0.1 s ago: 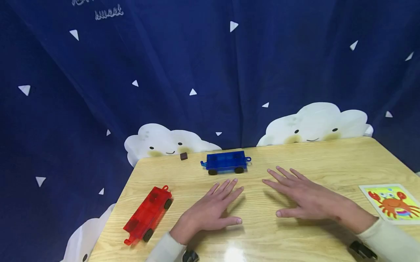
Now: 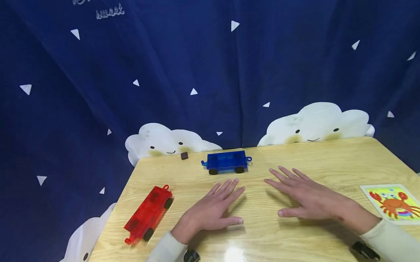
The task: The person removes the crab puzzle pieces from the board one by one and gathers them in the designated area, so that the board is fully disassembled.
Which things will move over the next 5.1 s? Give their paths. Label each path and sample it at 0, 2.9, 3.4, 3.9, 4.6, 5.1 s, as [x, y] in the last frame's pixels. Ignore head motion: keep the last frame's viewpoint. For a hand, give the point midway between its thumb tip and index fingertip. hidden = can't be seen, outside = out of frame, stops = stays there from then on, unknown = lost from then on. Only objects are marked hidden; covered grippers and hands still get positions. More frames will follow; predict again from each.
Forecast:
white crab puzzle board: [393, 203] [386, 207] [380, 204] [348, 206] [286, 206] [256, 210]

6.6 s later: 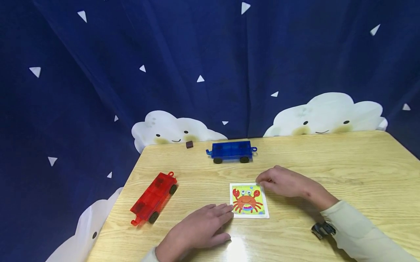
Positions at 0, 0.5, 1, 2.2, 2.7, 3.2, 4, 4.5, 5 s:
yellow puzzle piece with red claw: [236, 191] [236, 191] [236, 191] [236, 191] [232, 190] [231, 190] [232, 186] [258, 175] [283, 179]
left hand: [235, 223] [256, 224] [271, 221] stops
right hand: [260, 183] [253, 179] [243, 182] [241, 183] [239, 183] [236, 184] [237, 179] [262, 170] [284, 173]

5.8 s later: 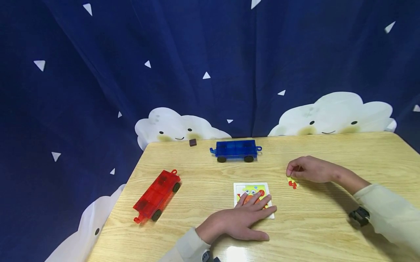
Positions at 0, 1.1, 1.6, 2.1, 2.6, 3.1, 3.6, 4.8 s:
yellow puzzle piece with crab eyes: [251, 190] [251, 190] [251, 190] [251, 190] [251, 189] [251, 189] [250, 189] [267, 180]
right hand: [290, 175] [250, 185] [248, 186] [249, 185] [249, 184] [249, 184] [247, 184] [264, 174]

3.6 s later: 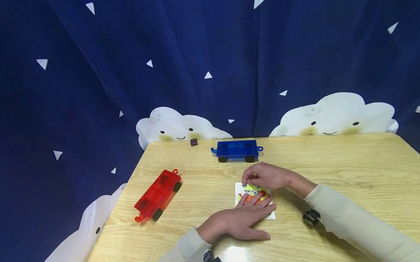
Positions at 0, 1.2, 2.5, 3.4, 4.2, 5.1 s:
yellow puzzle piece with crab eyes: [251, 189] [268, 180] [320, 182] stops
right hand: [248, 184] [265, 174] [315, 177] [312, 175] [280, 179] [263, 188]

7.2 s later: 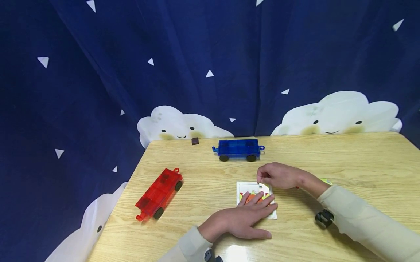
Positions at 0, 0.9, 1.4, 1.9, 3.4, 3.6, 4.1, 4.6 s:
yellow puzzle piece with red claw: [264, 188] [298, 177] [332, 180] [346, 185] stops
right hand: [262, 181] [295, 170] [325, 172] [339, 177] [301, 175] [286, 182] [260, 187] [248, 190]

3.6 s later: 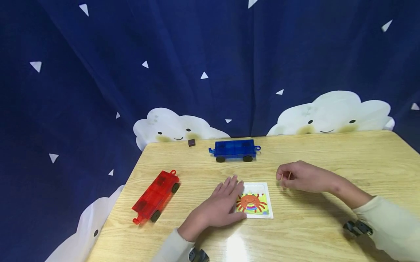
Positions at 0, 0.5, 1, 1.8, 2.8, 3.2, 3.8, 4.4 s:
left hand: [248, 199] [261, 227] [266, 231] [268, 232] unknown
right hand: [281, 181] [256, 188] [244, 190] [246, 191] [247, 192] [247, 191] [242, 191] [241, 191]

